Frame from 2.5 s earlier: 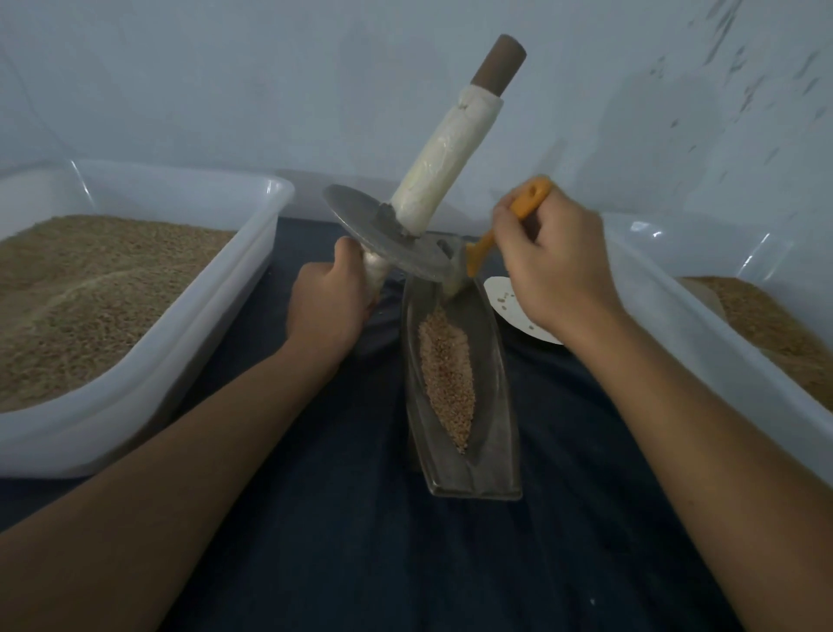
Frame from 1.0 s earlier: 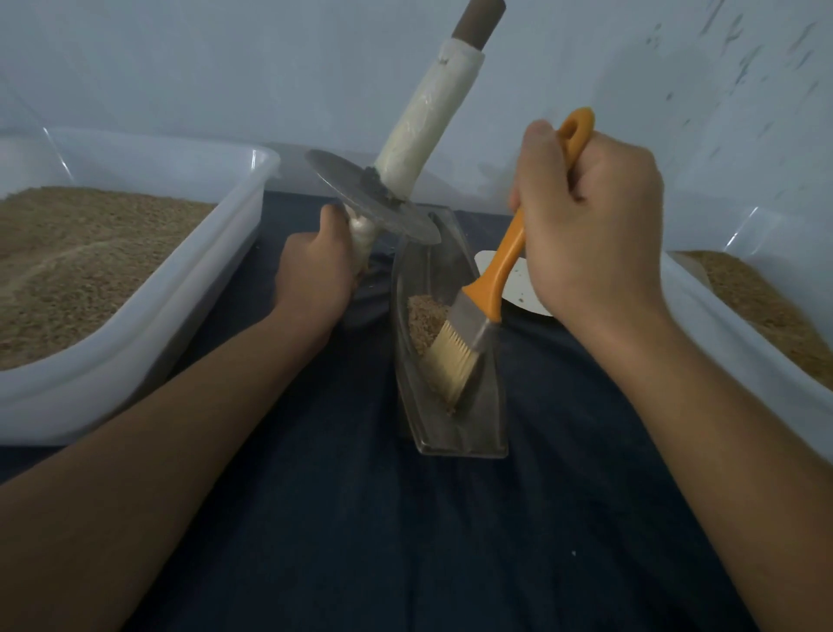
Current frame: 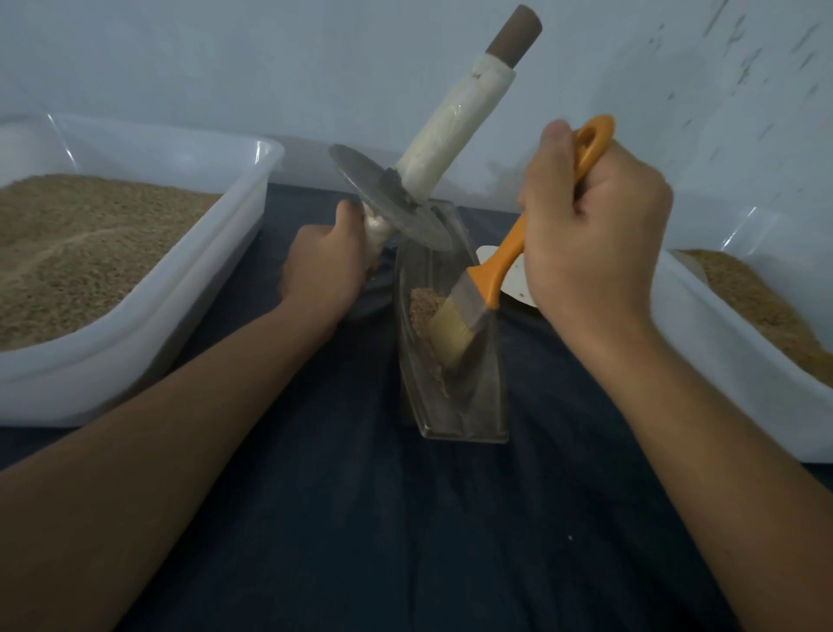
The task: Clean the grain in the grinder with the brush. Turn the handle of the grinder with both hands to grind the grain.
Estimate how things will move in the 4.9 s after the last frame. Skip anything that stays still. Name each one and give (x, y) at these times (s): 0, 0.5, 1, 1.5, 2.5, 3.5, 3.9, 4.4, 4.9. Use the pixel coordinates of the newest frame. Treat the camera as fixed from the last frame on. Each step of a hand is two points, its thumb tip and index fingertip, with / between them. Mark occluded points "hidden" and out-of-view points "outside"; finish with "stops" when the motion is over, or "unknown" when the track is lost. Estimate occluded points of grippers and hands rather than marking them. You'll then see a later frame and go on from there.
metal grinding wheel with white handles: (393, 198) (395, 201) (392, 198) (398, 206) (430, 252) (450, 278) (437, 244) (446, 261) (446, 289)
brush with orange handle: (501, 261) (506, 263) (495, 245) (577, 168) (544, 318) stops
left hand: (355, 200)/(375, 260) (356, 200)/(373, 259) (353, 199)/(370, 257) (350, 200)/(363, 265) (373, 218)/(352, 274) (379, 265)/(362, 276) (386, 224)/(373, 228) (387, 237)/(375, 245) (384, 281)/(366, 298)
right hand: (552, 135)/(548, 224) (553, 138)/(549, 230) (519, 137)/(528, 223) (666, 60)/(605, 142) (565, 180)/(554, 203) (518, 250)/(536, 299) (493, 212)/(507, 249) (499, 230)/(516, 262) (520, 255)/(532, 299)

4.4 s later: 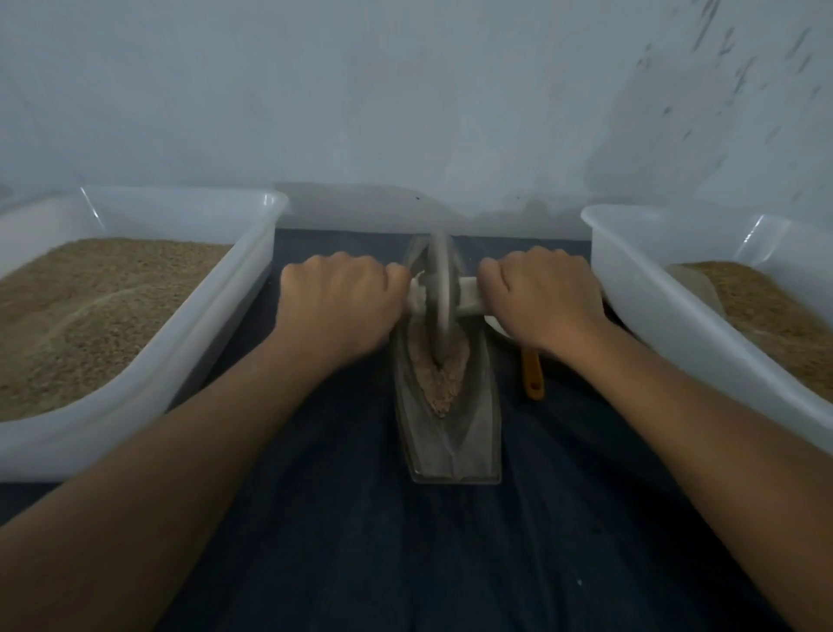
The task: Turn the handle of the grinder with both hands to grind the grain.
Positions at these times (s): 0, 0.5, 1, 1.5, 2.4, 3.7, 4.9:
metal grinding wheel with white handles: (442, 296) (439, 327) (442, 274) (441, 297) (443, 273) (443, 318) (442, 276)
left hand: (384, 278)/(373, 286) (378, 323)/(362, 341) (393, 246)/(375, 256) (387, 283)/(371, 291) (392, 242)/(377, 257) (373, 295)/(355, 320) (397, 241)/(367, 264)
right hand: (493, 263)/(513, 292) (508, 291)/(526, 331) (494, 264)/(508, 276) (492, 264)/(513, 306) (491, 258)/(502, 270) (510, 282)/(531, 335) (486, 248)/(501, 273)

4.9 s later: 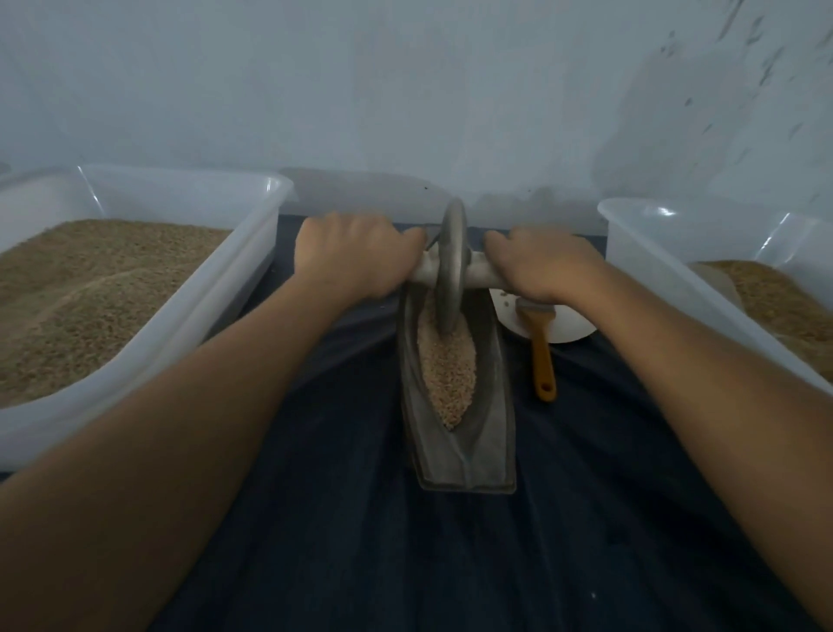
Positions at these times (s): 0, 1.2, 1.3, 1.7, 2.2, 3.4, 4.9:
metal grinding wheel with white handles: (452, 267) (457, 314) (461, 319) (454, 266) (449, 321) (449, 278) (452, 313)
left hand: (407, 228)/(374, 252) (395, 289)/(365, 315) (396, 292)/(365, 323) (415, 231)/(385, 245) (383, 298)/(358, 330) (381, 265)/(372, 270) (384, 286)/(367, 318)
right hand: (499, 238)/(514, 265) (525, 278)/(543, 327) (528, 286)/(543, 335) (494, 271)/(503, 267) (524, 279)/(543, 329) (490, 240)/(518, 277) (526, 281)/(541, 331)

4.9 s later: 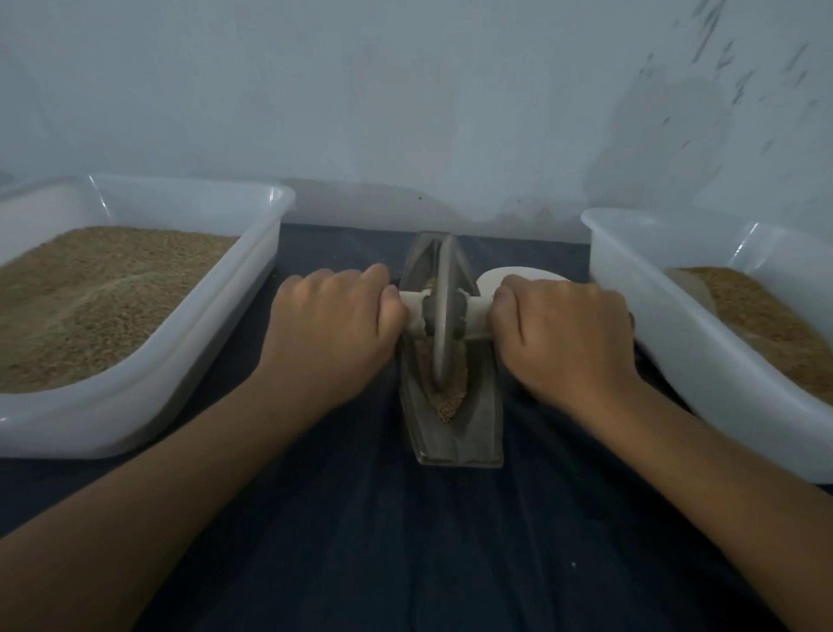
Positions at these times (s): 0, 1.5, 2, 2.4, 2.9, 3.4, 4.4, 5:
metal grinding wheel with white handles: (445, 313) (442, 268) (450, 318) (436, 264) (444, 318) (446, 288) (453, 321) (437, 286)
left hand: (383, 287)/(366, 318) (386, 239)/(380, 250) (385, 295)/(366, 327) (387, 251)/(381, 261) (386, 292)/(367, 322) (400, 260)/(380, 282) (394, 297)/(377, 268) (389, 265)/(373, 252)
right hand: (513, 282)/(527, 329) (482, 238)/(503, 273) (512, 288)/(526, 331) (485, 223)/(502, 265) (513, 285)/(534, 336) (497, 263)/(515, 297) (509, 291)/(525, 335) (490, 254)/(501, 303)

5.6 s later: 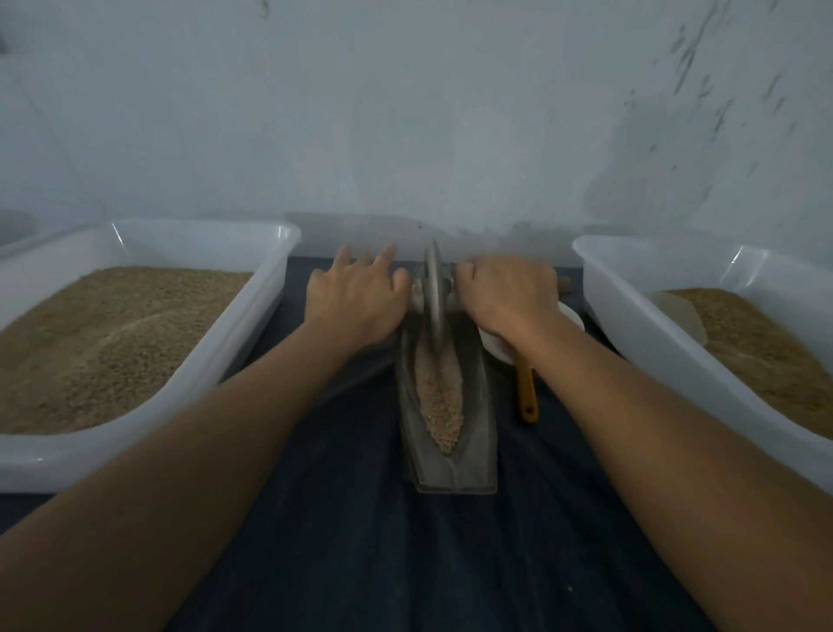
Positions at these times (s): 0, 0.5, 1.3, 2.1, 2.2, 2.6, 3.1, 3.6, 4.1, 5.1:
metal grinding wheel with white handles: (435, 296) (444, 348) (436, 351) (442, 350) (443, 341) (448, 304) (440, 311) (447, 345) (443, 292) (436, 313)
left hand: (399, 273)/(388, 242) (404, 340)/(378, 286) (401, 348)/(367, 297) (411, 352)/(378, 294) (417, 324)/(388, 277) (426, 277)/(400, 244) (414, 292)/(401, 252) (405, 345)/(389, 288) (422, 267)/(414, 246) (406, 301)/(384, 283)
right hand: (469, 261)/(482, 294) (490, 323)/(485, 302) (481, 321)/(483, 294) (485, 333)/(488, 294) (480, 313)/(482, 285) (479, 280)/(477, 280) (468, 286)/(467, 283) (494, 325)/(489, 291) (470, 265)/(471, 284) (467, 277)/(466, 291)

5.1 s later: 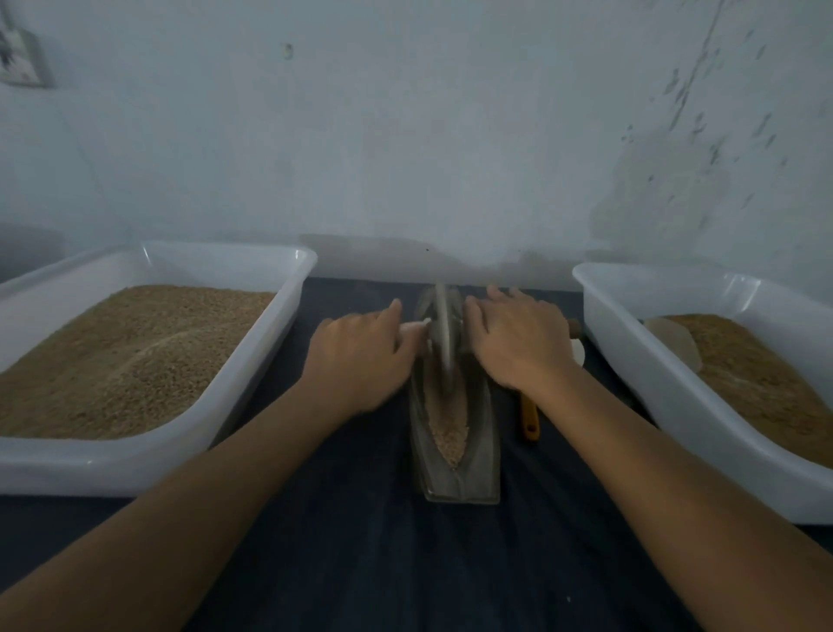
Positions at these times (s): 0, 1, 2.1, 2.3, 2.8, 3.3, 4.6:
metal grinding wheel with white handles: (444, 335) (448, 366) (452, 350) (444, 317) (448, 369) (451, 316) (447, 360)
left hand: (416, 324)/(394, 306) (409, 371)/(393, 332) (413, 310)/(387, 344) (402, 287)/(378, 309) (401, 360)/(383, 355) (401, 299)/(391, 306) (393, 352)/(380, 356)
right hand: (473, 302)/(472, 315) (489, 346)/(488, 340) (471, 312)/(496, 357) (466, 284)/(495, 324) (492, 338)/(522, 383) (474, 286)/(494, 327) (498, 338)/(517, 379)

